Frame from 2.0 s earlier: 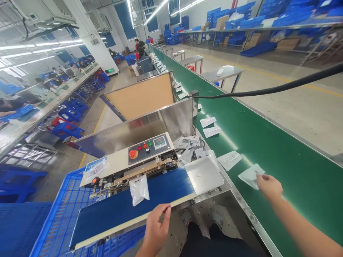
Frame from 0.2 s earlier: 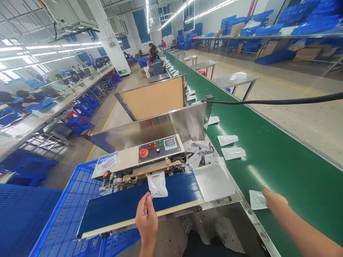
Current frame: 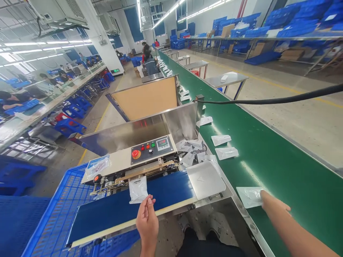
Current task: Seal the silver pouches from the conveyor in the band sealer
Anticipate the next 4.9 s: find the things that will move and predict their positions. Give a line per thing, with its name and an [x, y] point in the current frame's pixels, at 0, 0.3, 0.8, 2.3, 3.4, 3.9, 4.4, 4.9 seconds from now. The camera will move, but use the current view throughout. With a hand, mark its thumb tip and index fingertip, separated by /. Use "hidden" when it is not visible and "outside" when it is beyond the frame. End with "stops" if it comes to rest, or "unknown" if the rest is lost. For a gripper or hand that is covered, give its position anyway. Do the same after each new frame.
silver pouch: hidden [257, 176] [199, 187] [133, 192] [133, 192] hidden hidden hidden
silver pouch: [227, 153] [227, 153] [227, 153] [245, 169] [184, 174] [162, 183] [135, 191] [135, 191]
silver pouch: [221, 140] [221, 140] [221, 140] [221, 140] [221, 140] [221, 140] [253, 178] [203, 183]
left hand: [150, 200]/[150, 197] [173, 191]/[175, 189] [191, 181]/[197, 184] [155, 193]/[155, 192] [179, 169]/[182, 173] [153, 181]/[151, 180] [149, 193]/[149, 192] [196, 178]/[200, 179]

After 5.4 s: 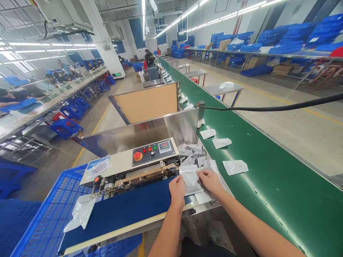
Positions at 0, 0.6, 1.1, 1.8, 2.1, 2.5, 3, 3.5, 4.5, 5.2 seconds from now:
silver pouch: [190, 178] [157, 179] [157, 179] [157, 179] [157, 179] hidden hidden hidden hidden hidden
silver pouch: [235, 167] [235, 167] [241, 172] [224, 162] [199, 176] [177, 177] [157, 175] [157, 175] [157, 175] hidden
silver pouch: [221, 143] [221, 143] [221, 143] [221, 143] [221, 143] [221, 143] [221, 143] [213, 148] [187, 165] [157, 177]
left hand: [183, 173]/[185, 178] [148, 189]/[147, 188] [153, 202]/[152, 204] [203, 178]/[206, 183] [186, 175]/[188, 183] [171, 175]/[173, 179] [139, 194]/[138, 193] [143, 208]/[142, 209] [184, 172]/[186, 179] [143, 193]/[142, 191]
right hand: [197, 171]/[199, 179] [210, 159]/[210, 166] [249, 170]/[248, 175] [216, 179]/[213, 181] [199, 172]/[200, 178] [181, 171]/[183, 175] [224, 160]/[226, 163] unknown

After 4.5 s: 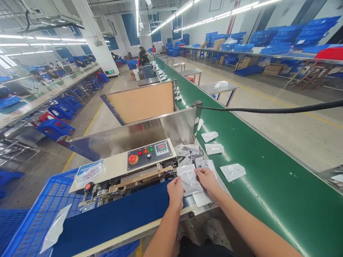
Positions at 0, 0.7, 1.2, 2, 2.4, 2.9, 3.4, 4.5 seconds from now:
silver pouch: [189, 178] [153, 191] [153, 191] [153, 191] [153, 191] hidden hidden hidden
silver pouch: [233, 171] [233, 171] [212, 179] [190, 187] [176, 183] [150, 193] stops
silver pouch: [214, 148] [214, 148] [214, 148] [214, 148] [214, 148] [214, 148] [240, 177] [182, 183]
left hand: [181, 174]/[184, 182] [139, 198]/[139, 196] [157, 202]/[157, 200] [184, 177]/[185, 181] [171, 176]/[171, 178] [134, 198]/[132, 196] [147, 212]/[148, 210] [177, 173]/[178, 176]
right hand: [194, 169]/[197, 177] [220, 161]/[222, 165] unknown

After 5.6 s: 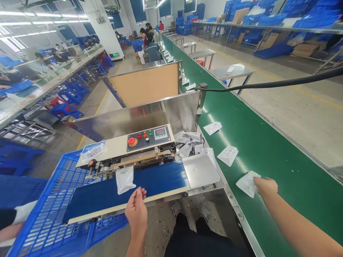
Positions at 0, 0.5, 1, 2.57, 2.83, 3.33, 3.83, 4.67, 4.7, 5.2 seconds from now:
silver pouch: hidden [199, 177] [186, 184] [132, 177] [132, 177] [132, 177] [132, 177] hidden hidden hidden
silver pouch: [228, 155] [228, 155] [228, 155] [249, 189] [239, 166] [191, 176] [173, 166] [128, 178] stops
silver pouch: [213, 128] [213, 128] [213, 128] [213, 128] [213, 128] [213, 128] [213, 128] [240, 175] [240, 174] [182, 173]
left hand: [140, 189]/[140, 188] [194, 176]/[192, 168] [185, 176]/[188, 173] [142, 182]/[144, 181] [185, 179]/[184, 175] [186, 170]/[189, 172] [167, 159]/[167, 162] [133, 187]/[135, 187] [135, 186]/[137, 186] [190, 171]/[191, 168]

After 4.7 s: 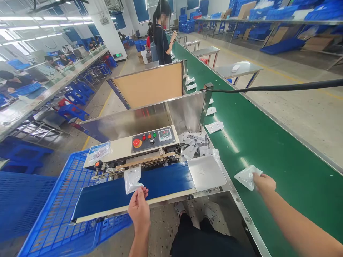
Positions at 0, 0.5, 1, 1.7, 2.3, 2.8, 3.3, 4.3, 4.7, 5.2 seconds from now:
silver pouch: [248, 176] [195, 183] [171, 189] [156, 179] [127, 171] [127, 171] [127, 171] hidden hidden hidden
silver pouch: [214, 127] [214, 127] [214, 127] [214, 127] [214, 127] [224, 149] [217, 143] [180, 166] [163, 172] [137, 177]
left hand: [141, 187]/[143, 187] [196, 173]/[197, 170] [184, 171]/[189, 174] [169, 162]/[170, 165] [129, 193]/[129, 192] [135, 211]/[134, 212] [184, 177]/[182, 173] [176, 163]/[177, 169] [157, 168]/[159, 172] [127, 202]/[127, 200]
right hand: [253, 167]/[253, 170] [203, 173]/[204, 173] [196, 174]/[197, 177] [178, 161]/[181, 164] [220, 148]/[222, 151] [233, 148]/[236, 147] [228, 151]/[229, 153] unknown

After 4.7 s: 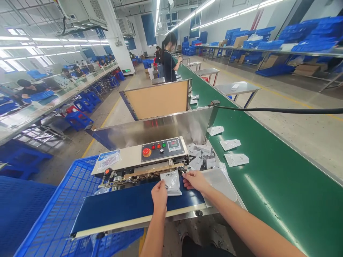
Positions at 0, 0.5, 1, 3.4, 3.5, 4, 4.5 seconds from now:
silver pouch: [171, 183] [144, 187] [144, 187] hidden hidden hidden hidden
silver pouch: [236, 159] [236, 159] [240, 160] [130, 190] [130, 190] [130, 190] hidden
silver pouch: [230, 144] [230, 144] [230, 144] hidden [248, 165] [207, 190] [191, 178]
left hand: [165, 178]/[167, 182] [134, 213]/[133, 212] [160, 209]/[158, 208] [152, 211]/[151, 212] [162, 206]/[161, 206] [199, 186]/[204, 192] [185, 172]/[186, 176]
right hand: [180, 174]/[184, 179] [247, 163]/[252, 164] [245, 160]/[247, 162] unknown

